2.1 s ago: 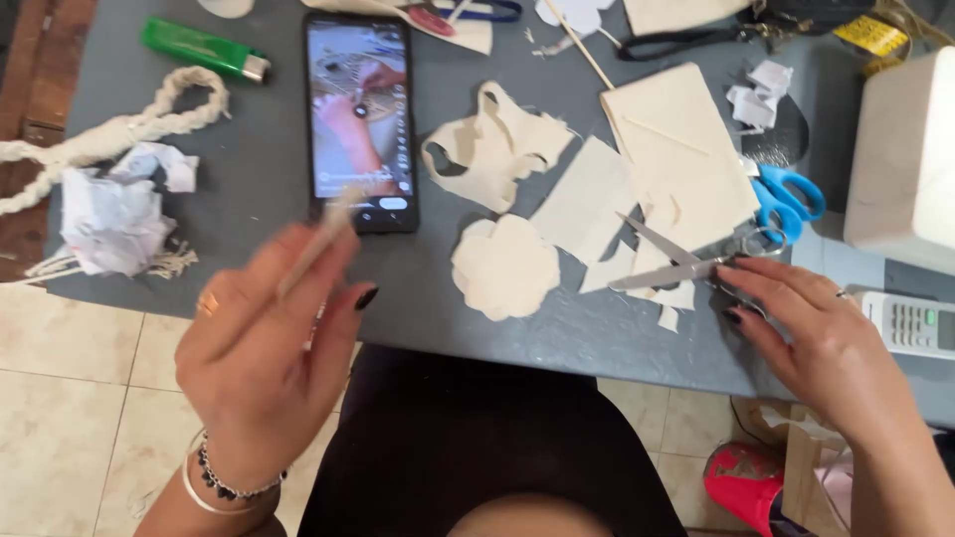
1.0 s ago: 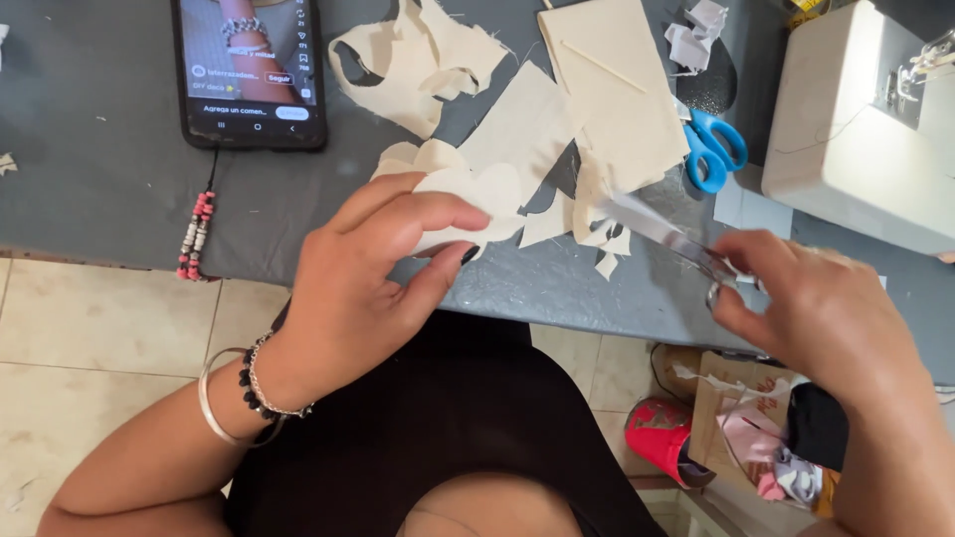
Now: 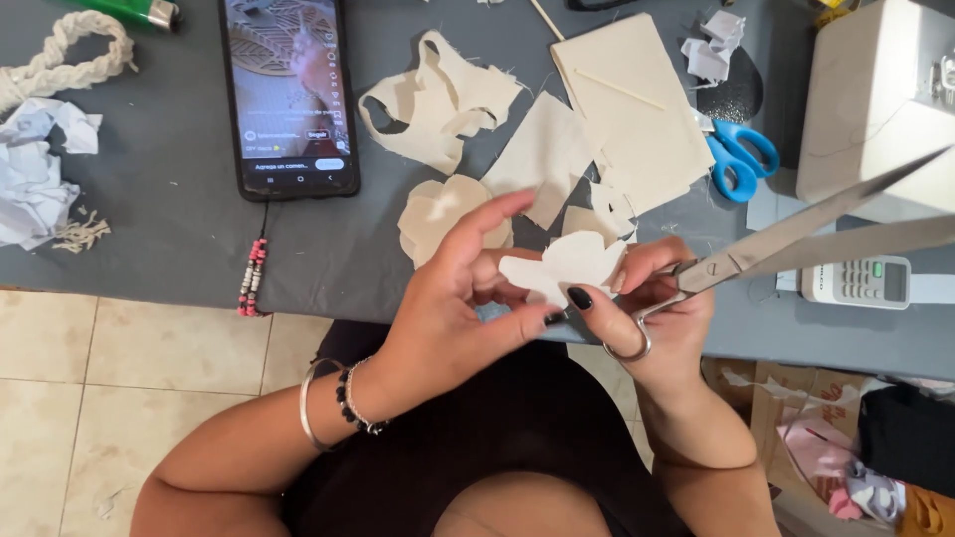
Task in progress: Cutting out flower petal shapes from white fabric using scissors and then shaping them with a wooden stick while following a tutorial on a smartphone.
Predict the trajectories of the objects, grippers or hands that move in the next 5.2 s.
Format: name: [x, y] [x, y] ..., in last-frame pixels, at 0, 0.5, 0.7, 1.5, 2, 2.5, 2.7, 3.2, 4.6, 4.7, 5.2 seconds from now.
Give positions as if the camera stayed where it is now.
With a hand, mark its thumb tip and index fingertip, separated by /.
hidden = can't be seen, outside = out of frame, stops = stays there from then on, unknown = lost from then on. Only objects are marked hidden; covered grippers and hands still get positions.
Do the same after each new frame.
large silver metal scissors: [719, 268] [721, 271] [715, 268] [608, 362] [559, 363] [568, 352] stops
white fabric flower cutout: [564, 270] [574, 286] [571, 276] [520, 215] [555, 256] [567, 283] [567, 281] [569, 291] [567, 283] stops
left hand: [552, 314]/[529, 197] [543, 307]/[570, 339] [538, 298]/[570, 288] [489, 253]/[500, 223] [525, 293]/[534, 264] [541, 322]/[542, 295] [542, 322]/[541, 296] [521, 322]/[548, 316] [533, 321]/[542, 301] stops
right hand: [581, 291]/[627, 288] [590, 301]/[629, 287] [584, 303]/[623, 289] [598, 479]/[588, 398] [568, 474]/[539, 399] [572, 465]/[539, 391] [570, 460]/[536, 388] [560, 467]/[533, 382] [555, 450]/[541, 387] stops

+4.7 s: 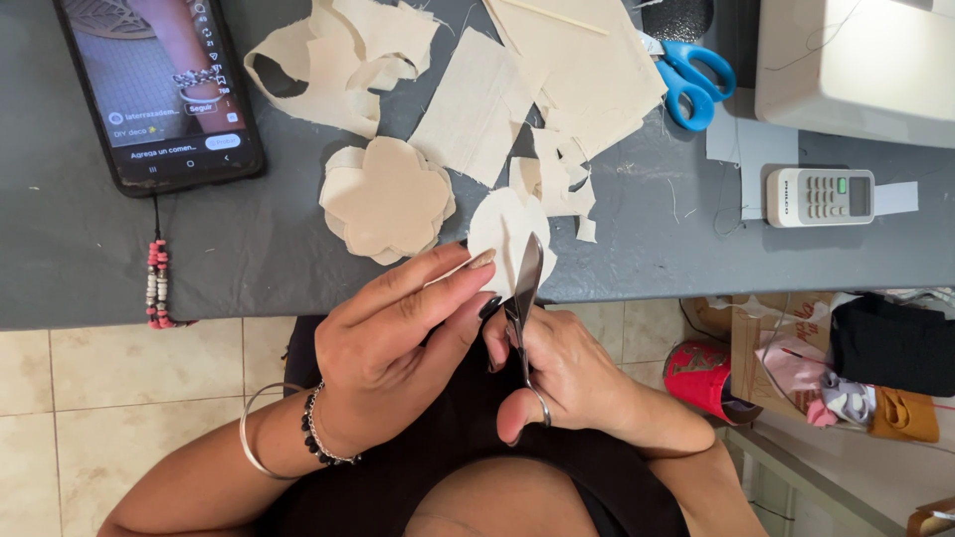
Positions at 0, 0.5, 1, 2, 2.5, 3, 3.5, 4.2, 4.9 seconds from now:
large silver metal scissors: [519, 316] [519, 315] [519, 318] [514, 317] [512, 320] [563, 338] [546, 338] [540, 328] [542, 327]
white fabric flower cutout: [507, 246] [503, 245] [501, 245] [500, 246] [501, 249] [453, 250] [475, 269] [479, 265] [487, 257]
left hand: [477, 294]/[479, 272] [471, 294]/[473, 269] [472, 295]/[472, 271] [461, 292]/[472, 266] [459, 292]/[470, 263] [456, 299]/[439, 253] [473, 309]/[472, 266] [478, 314]/[420, 245] [486, 290]/[442, 253]
right hand: [516, 426]/[504, 358] [517, 424]/[506, 360] [517, 422]/[511, 365] [518, 421]/[523, 370] [517, 424]/[521, 372] [626, 455]/[591, 391] [592, 436]/[552, 371] [577, 424]/[543, 363] [574, 427]/[540, 363]

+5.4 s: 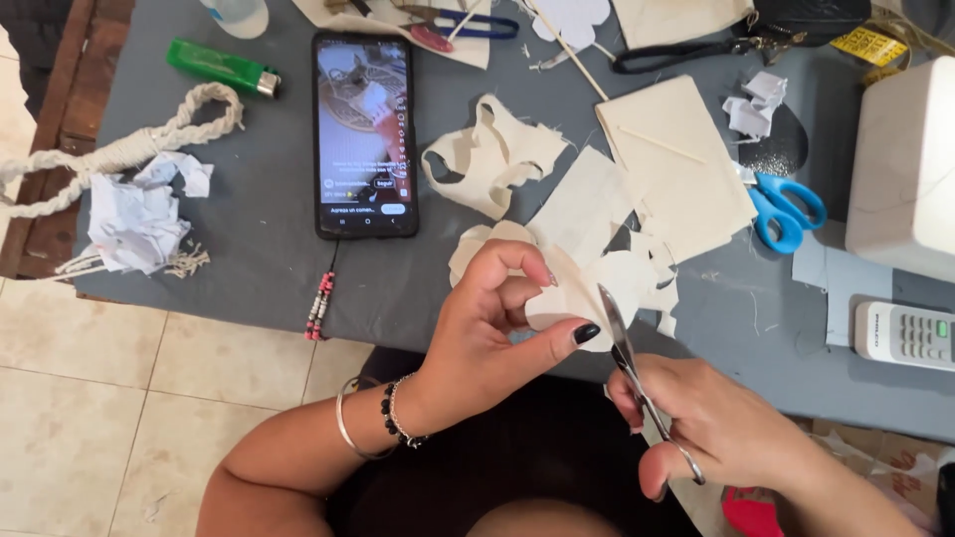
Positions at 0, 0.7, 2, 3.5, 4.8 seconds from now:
large silver metal scissors: [628, 367] [611, 345] [609, 351] stops
white fabric flower cutout: [586, 294] [564, 276] [561, 281] [555, 279] [563, 295]
left hand: [579, 329]/[544, 290] [563, 306]/[529, 272] [559, 308]/[526, 277] [556, 309]/[523, 274] [559, 320]/[528, 283]
right hand: [658, 476]/[634, 417] [644, 442]/[626, 402] [638, 449]/[620, 405] [636, 456]/[622, 406] [620, 466]/[622, 408]

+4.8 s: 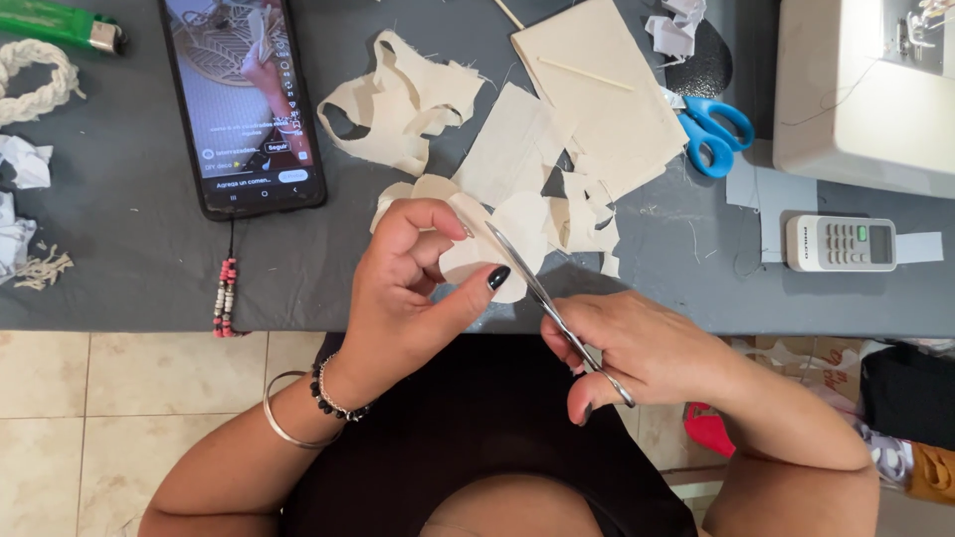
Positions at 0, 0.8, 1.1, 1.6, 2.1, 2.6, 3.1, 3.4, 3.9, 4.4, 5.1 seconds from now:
large silver metal scissors: [546, 303] [548, 303] [550, 303] [550, 303] [551, 303] [663, 316] [650, 175] [644, 185] stops
left hand: [492, 274]/[454, 239] [488, 277]/[456, 239] [492, 275]/[455, 240] [491, 277]/[458, 239] [490, 277]/[461, 239] [486, 266]/[431, 171] [495, 271]/[497, 247] [497, 274]/[506, 246] [494, 252]/[506, 230] [494, 253]/[496, 228] [462, 229]/[482, 212]
right hand: [574, 414]/[573, 354] [579, 409]/[598, 358] [581, 411]/[605, 356] [580, 412]/[607, 356] [577, 411]/[606, 357] [675, 397]/[675, 344] [689, 247]/[684, 181] [624, 264]/[610, 190] [534, 256]/[534, 221] [543, 255]/[541, 211] [529, 247]/[529, 191]

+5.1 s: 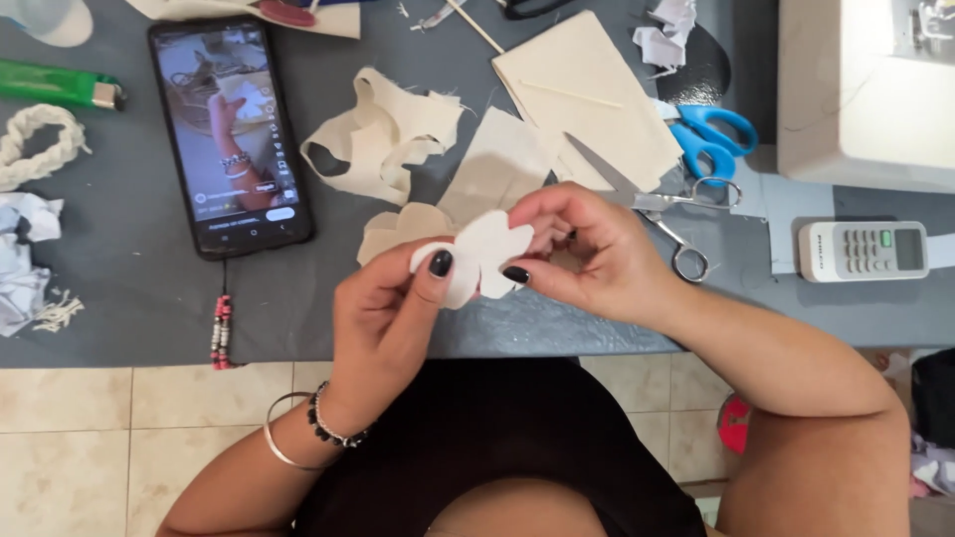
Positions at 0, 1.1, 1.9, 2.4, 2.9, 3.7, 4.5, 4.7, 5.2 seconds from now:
left hand: [438, 259]/[459, 241] [463, 279]/[469, 245] [454, 266]/[470, 240] [449, 266]/[469, 237] [445, 273]/[464, 241] stops
right hand: [514, 271]/[510, 216] [516, 291]/[505, 286] [517, 294]/[514, 285] stops

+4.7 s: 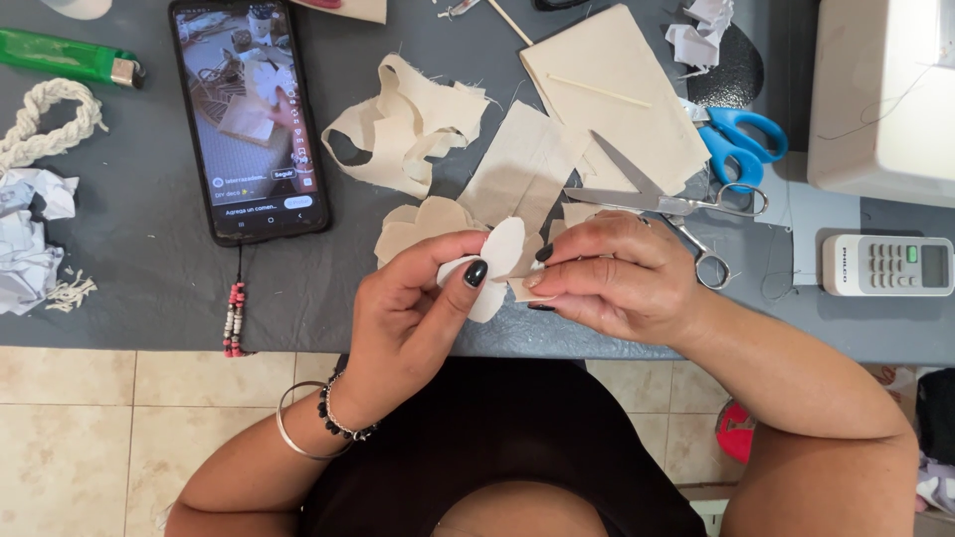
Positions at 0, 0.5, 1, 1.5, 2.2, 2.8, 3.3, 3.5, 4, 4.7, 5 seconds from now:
white fabric flower cutout: [492, 270] [493, 270] [492, 270] [491, 269] [490, 269] [488, 265] [490, 261] [496, 270] [497, 325] [479, 306] [477, 309]
left hand: [465, 271]/[484, 240] [466, 272]/[485, 238] [464, 272]/[484, 242] [464, 272]/[483, 242] [465, 271]/[484, 239] [448, 264]/[464, 237] [449, 266]/[465, 237] [476, 277]/[493, 246] [441, 336]/[473, 315] [463, 325]/[465, 267] [483, 324]/[474, 268]
right hand: [536, 291]/[537, 282] [538, 292]/[535, 284] [538, 292]/[535, 284] [537, 292]/[535, 284] [538, 294]/[534, 285] [538, 294]/[529, 296] [541, 275]/[539, 267] [535, 288]/[527, 267] [592, 331]/[558, 274] [506, 293]/[510, 284] [513, 290]/[514, 283]

